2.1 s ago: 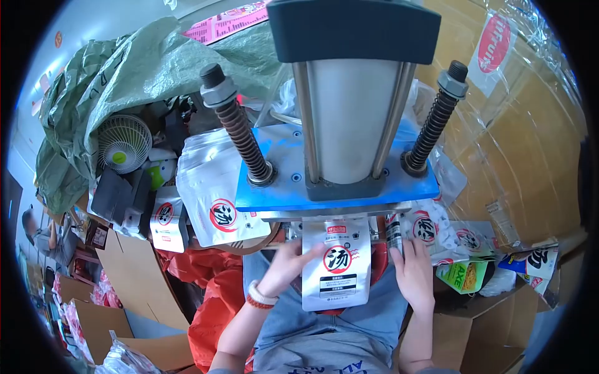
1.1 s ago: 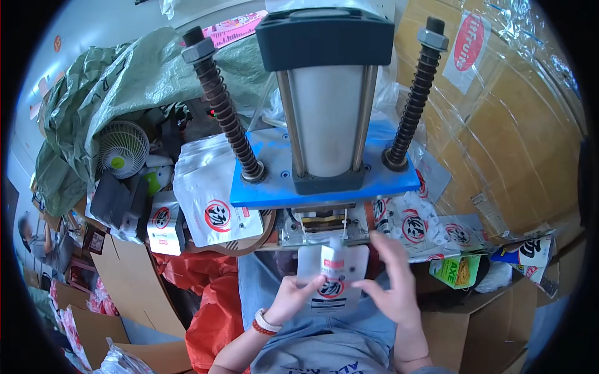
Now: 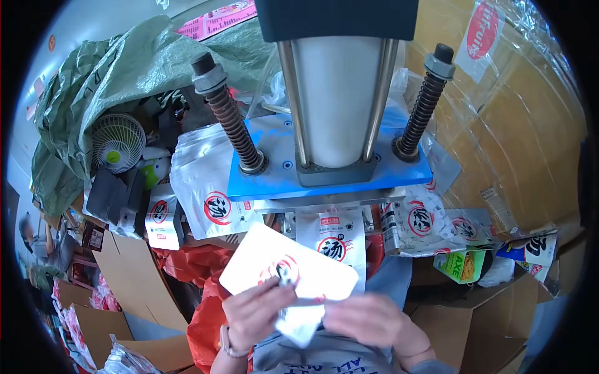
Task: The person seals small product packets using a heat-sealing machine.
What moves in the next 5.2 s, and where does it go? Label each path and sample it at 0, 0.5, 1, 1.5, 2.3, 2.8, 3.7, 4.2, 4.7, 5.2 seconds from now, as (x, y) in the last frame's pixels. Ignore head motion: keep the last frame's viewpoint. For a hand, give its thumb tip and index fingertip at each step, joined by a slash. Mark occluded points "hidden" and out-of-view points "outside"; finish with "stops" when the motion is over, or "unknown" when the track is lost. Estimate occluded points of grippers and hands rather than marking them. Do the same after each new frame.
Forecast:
silver printed pouch: (288, 279) (327, 254) (330, 251) (330, 251) hidden hidden hidden hidden hidden hidden
silver printed pouch: (220, 200) (220, 200) (231, 215) (306, 318) (331, 250) (331, 250) hidden hidden hidden hidden
silver printed pouch: hidden hidden hidden (219, 199) (219, 199) (285, 275) (333, 247) (333, 247) hidden hidden
silver printed pouch: hidden hidden hidden hidden hidden (222, 197) (222, 197) (281, 274) (328, 259) (333, 250)
white plastic spout: (316, 303) (325, 208) hidden hidden hidden hidden hidden hidden hidden hidden
white plastic spout: hidden hidden (419, 250) (346, 343) hidden hidden hidden hidden hidden hidden
white plastic spout: hidden hidden hidden hidden (410, 229) (318, 300) hidden hidden hidden hidden
white plastic spout: hidden hidden hidden hidden hidden hidden (409, 241) (328, 287) (326, 208) hidden
left hand: (279, 303)/(287, 295) (319, 243)/(324, 243) (249, 246)/(237, 221) (296, 326)/(306, 317) (264, 230)/(242, 204) (276, 292)/(287, 283) (263, 236)/(239, 202) (272, 292)/(285, 282) (320, 249)/(326, 249) (258, 244)/(237, 210)
right hand: (342, 331)/(335, 328) (420, 238)/(429, 217) (410, 260)/(419, 244) (342, 351)/(336, 347) (408, 234)/(408, 223) (327, 322)/(334, 310) (407, 247)/(410, 236) (347, 308)/(341, 298) (417, 255)/(431, 231) (404, 223)/(405, 209)

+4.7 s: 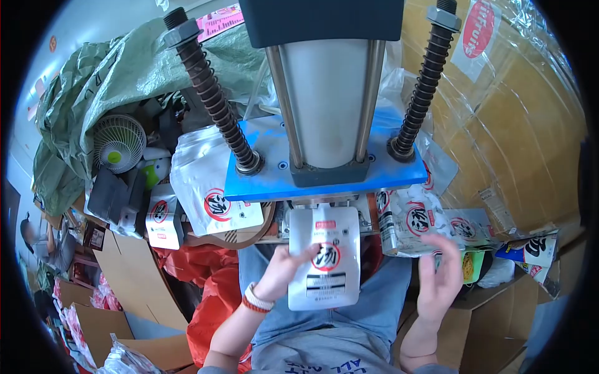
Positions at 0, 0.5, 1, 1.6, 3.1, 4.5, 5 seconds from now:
silver printed pouch: (221, 197) (228, 204) (292, 299) (327, 253) hidden hidden hidden
silver printed pouch: hidden hidden (220, 196) (220, 196) (330, 278) hidden hidden
silver printed pouch: hidden hidden hidden hidden (218, 195) (332, 276) (327, 254)
left hand: (317, 249)/(323, 248) (257, 244)/(235, 210) (280, 306)/(292, 298) (318, 241)/(322, 240) (317, 282)/(320, 279) (324, 275)/(327, 272) (274, 227)/(251, 204)
right hand: (412, 255)/(426, 231) (402, 223)/(402, 209) (341, 332)/(337, 318) (405, 212)/(406, 199) (361, 283)/(374, 247) (359, 295)/(391, 245) (408, 253)/(407, 240)

